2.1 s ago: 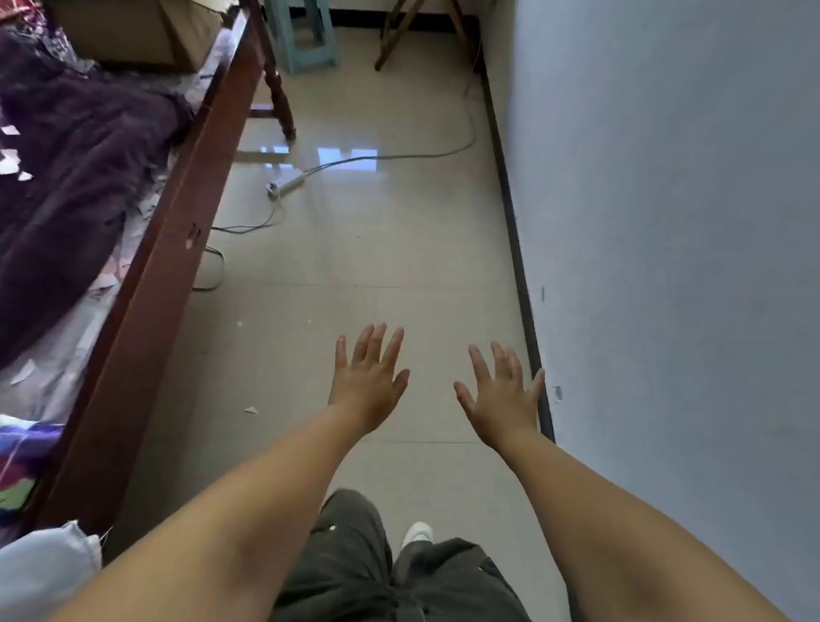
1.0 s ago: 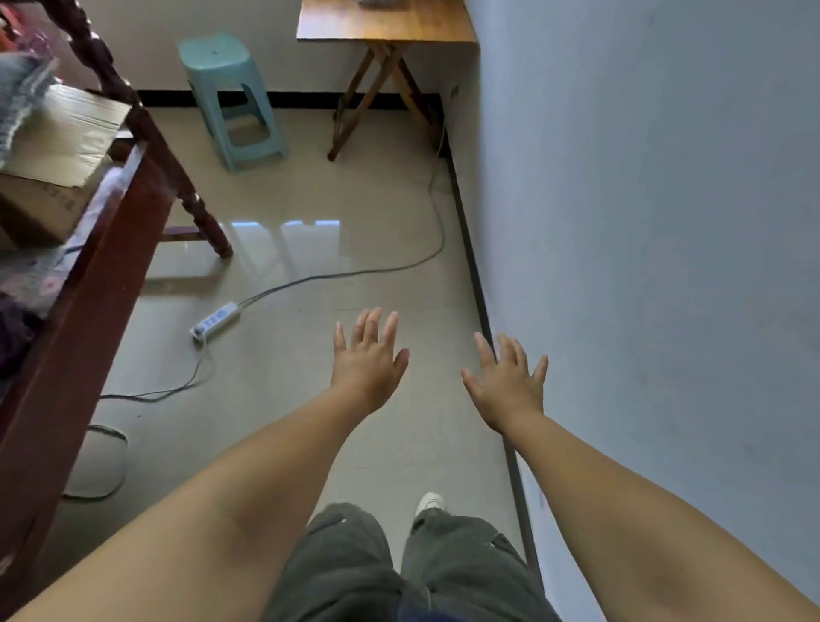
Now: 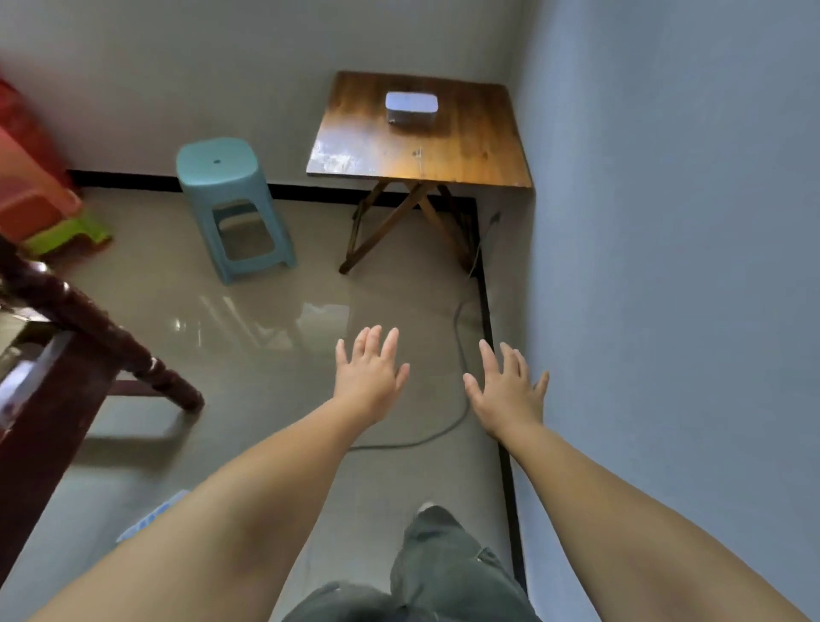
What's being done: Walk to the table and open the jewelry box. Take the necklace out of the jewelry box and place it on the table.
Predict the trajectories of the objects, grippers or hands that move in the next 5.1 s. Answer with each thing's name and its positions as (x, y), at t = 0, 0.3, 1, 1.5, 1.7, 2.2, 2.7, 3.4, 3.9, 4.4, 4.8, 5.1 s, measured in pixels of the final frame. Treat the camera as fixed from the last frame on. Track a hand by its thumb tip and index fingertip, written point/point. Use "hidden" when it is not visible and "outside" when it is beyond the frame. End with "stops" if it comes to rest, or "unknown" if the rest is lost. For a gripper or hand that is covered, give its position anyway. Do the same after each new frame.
silver necklace with pale pendant: hidden hidden hidden hidden hidden hidden (397, 109) hidden hidden hidden (409, 79) (409, 102)
left hand: (403, 360)/(390, 325) (412, 266)/(398, 241) (413, 135)/(407, 122) (388, 119)/(380, 106) (393, 112)/(390, 106) (390, 106)/(389, 104) (386, 113)/(386, 110) (386, 112)/(386, 110) (386, 110)/(385, 110) (387, 111)/(386, 110) (405, 77)/(407, 84) (397, 96)/(396, 96)
right hand: (470, 373)/(485, 340) (469, 275)/(478, 252) (453, 146)/(461, 136) (420, 117)/(422, 106) (412, 123)/(409, 107) (414, 122)/(407, 109) (437, 73)/(436, 74) (391, 106)/(388, 111) (396, 114)/(394, 115) (395, 110)/(392, 112) (413, 60)/(412, 55) (422, 88)/(422, 82)

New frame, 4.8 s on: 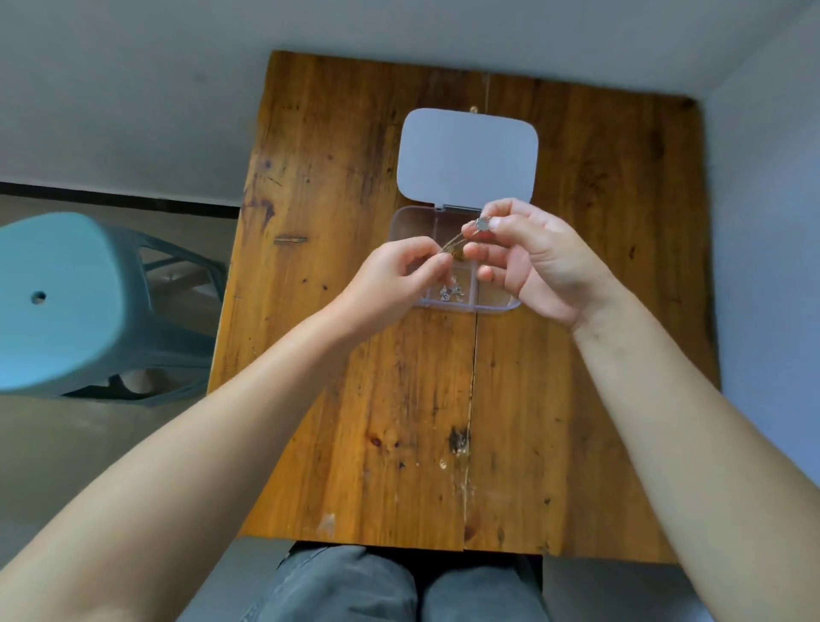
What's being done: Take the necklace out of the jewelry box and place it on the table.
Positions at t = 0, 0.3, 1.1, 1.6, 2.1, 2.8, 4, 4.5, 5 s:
silver necklace with pale pendant: (459, 239) (451, 317) (398, 377) (396, 380) (395, 394) stops
gold necklace with red pendant: (453, 252) (453, 252) (453, 252) (453, 252) (453, 252) hidden (458, 367) (438, 402) (438, 403)
left hand: (447, 254)/(451, 277) (417, 302)/(412, 332) (371, 310)/(358, 329) (387, 310)/(382, 318) (377, 291)/(376, 293) (390, 264)/(386, 247) (439, 342)/(428, 359) (440, 356)/(436, 351) (441, 296)/(436, 294)
right hand: (481, 219)/(479, 217) (500, 338)/(502, 334) (439, 445)/(429, 439) (400, 454)/(394, 446) (441, 377)/(430, 362) (443, 255)/(446, 252) (486, 402)/(483, 395) (424, 450)/(431, 443) (509, 242)/(498, 232)

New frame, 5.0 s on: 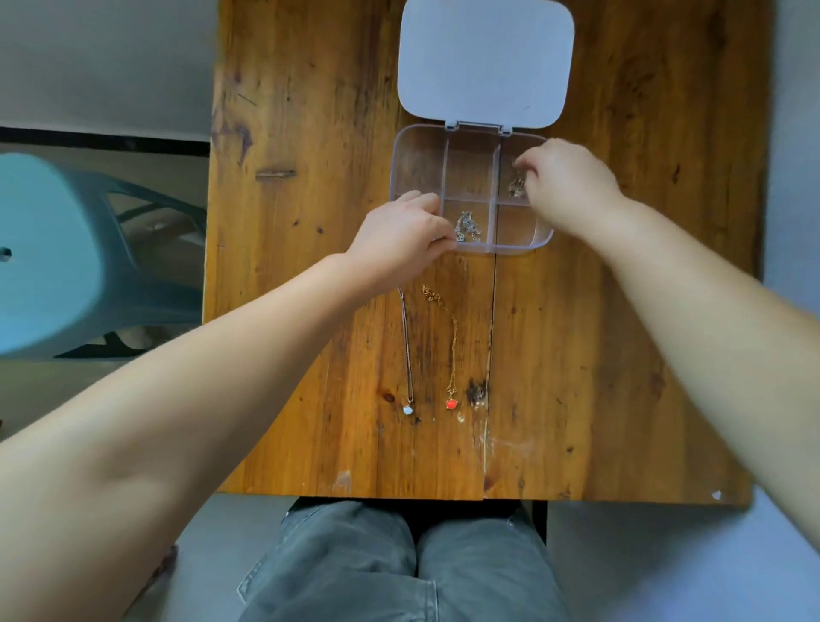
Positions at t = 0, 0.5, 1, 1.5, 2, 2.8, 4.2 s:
thin necklace with white flower pendant: (518, 186) (528, 187) (551, 320) (525, 357) (518, 361) stops
silver necklace with round pale blue pendant: (413, 224) (413, 224) (413, 224) (413, 224) (413, 224) hidden (605, 365)
left hand: (456, 236)/(450, 234) (457, 230)/(460, 215) (540, 285)/(514, 312) (522, 302)/(526, 312) (522, 298)/(521, 300) (399, 237)/(402, 213) (621, 310)/(608, 313)
right hand: (536, 167)/(521, 155) (539, 171)/(528, 167) (567, 338)/(562, 332) (532, 394)/(531, 393) (518, 398)/(521, 408) (400, 222)/(397, 234) (588, 405)/(585, 408)

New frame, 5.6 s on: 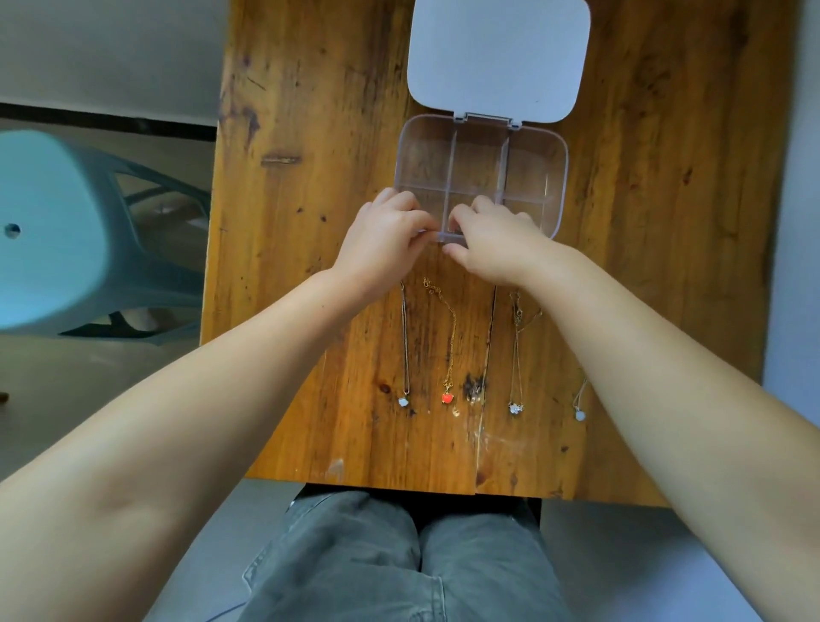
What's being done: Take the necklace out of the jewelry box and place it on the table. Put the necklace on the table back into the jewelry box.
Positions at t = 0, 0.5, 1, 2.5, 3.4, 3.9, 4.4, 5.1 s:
silver necklace with pale pendant: (405, 336) (405, 336) (405, 336) (405, 336) (401, 351) (371, 292) (440, 167) (427, 166)
silver necklace with small metal charm: hidden hidden (562, 220) (695, 348) (672, 339) stops
left hand: (432, 227)/(433, 224) (430, 225)/(431, 222) (556, 238)/(547, 244) (565, 278)/(569, 278) (400, 391)/(391, 395) (338, 275)/(342, 281) (404, 153)/(404, 163) (411, 240)/(401, 245)
right hand: (442, 243)/(449, 219) (457, 232)/(455, 223) (586, 203)/(580, 197) (681, 389)/(660, 374) (397, 308)/(405, 305) (397, 319)/(387, 334) (476, 119)/(449, 123) (457, 245)/(441, 244)

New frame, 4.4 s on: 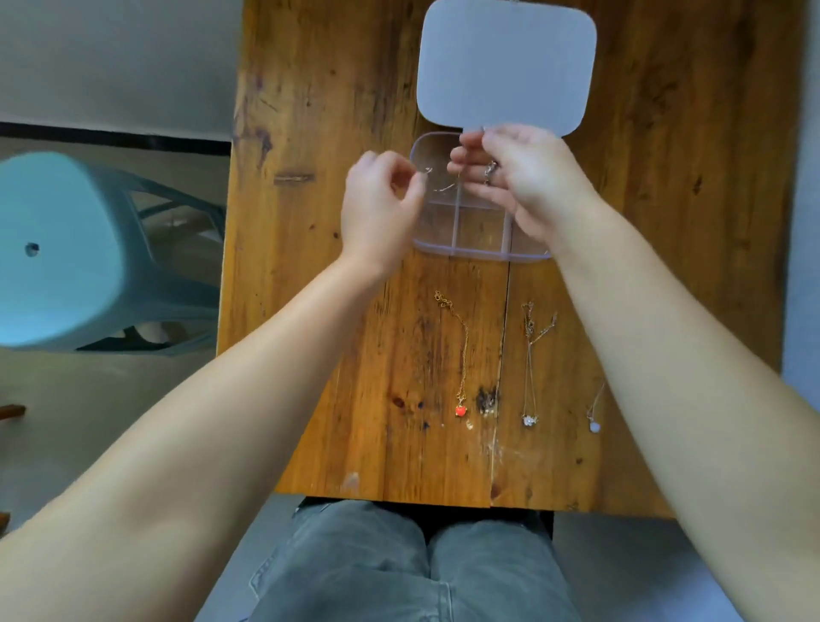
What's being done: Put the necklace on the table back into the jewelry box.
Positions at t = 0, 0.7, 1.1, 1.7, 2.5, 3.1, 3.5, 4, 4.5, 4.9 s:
gold necklace with red pendant: (464, 349) (464, 349) (461, 357) (541, 231) (502, 205) (480, 190) stops
silver necklace with round pale blue pendant: (596, 404) (596, 404) (596, 404) (596, 404) (596, 404) (609, 380) (618, 370) (642, 262) (458, 181) (436, 235)
left hand: (415, 172)/(415, 181) (423, 256)/(413, 261) (470, 412)/(453, 392) (478, 258)/(469, 257) (500, 192)/(497, 186) (585, 438)/(599, 417) (569, 425)/(597, 411) (527, 287)/(554, 285) (421, 212)/(425, 210) (420, 222)/(411, 221)
right hand: (486, 138)/(459, 143) (468, 261)/(452, 260) (450, 301)/(454, 296) (547, 211)/(535, 206) (569, 191)/(552, 190) (607, 329)/(607, 331) (634, 331)/(627, 322) (725, 205)/(717, 200) (478, 152)/(461, 145) (446, 211)/(436, 214)

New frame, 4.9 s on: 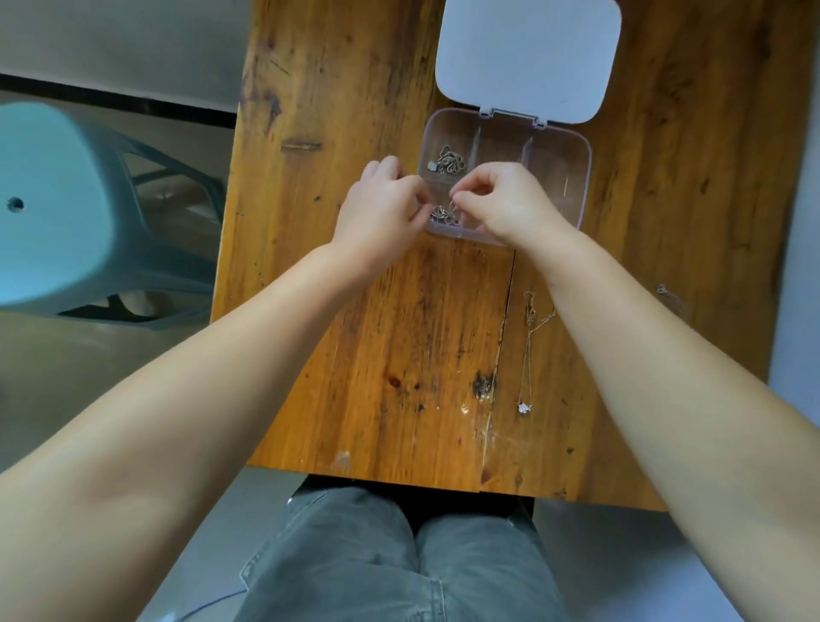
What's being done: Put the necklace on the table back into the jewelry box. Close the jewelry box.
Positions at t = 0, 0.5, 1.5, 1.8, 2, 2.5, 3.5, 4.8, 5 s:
thin necklace with white flower pendant: (528, 351) (528, 351) (528, 351) (528, 351) (528, 351) (528, 351) (568, 359) (667, 400) (682, 406)
silver necklace with small metal charm: (669, 300) (669, 300) (679, 354) (621, 250) (589, 181) (488, 222) stops
left hand: (430, 200)/(420, 198) (630, 375)/(630, 360) (595, 372)/(611, 343) (519, 276)/(527, 278) (506, 193)/(516, 196) (474, 211)/(486, 203) (551, 298)/(546, 297) (460, 99)/(458, 90) (436, 66)/(399, 52)
right hand: (457, 190)/(447, 193) (714, 300)/(701, 297) (731, 294)/(720, 281) (739, 170)/(722, 156) (656, 117)/(637, 111) (510, 204)/(488, 197) (566, 403)/(561, 395) (645, 166)/(633, 155) (595, 94)/(614, 94)

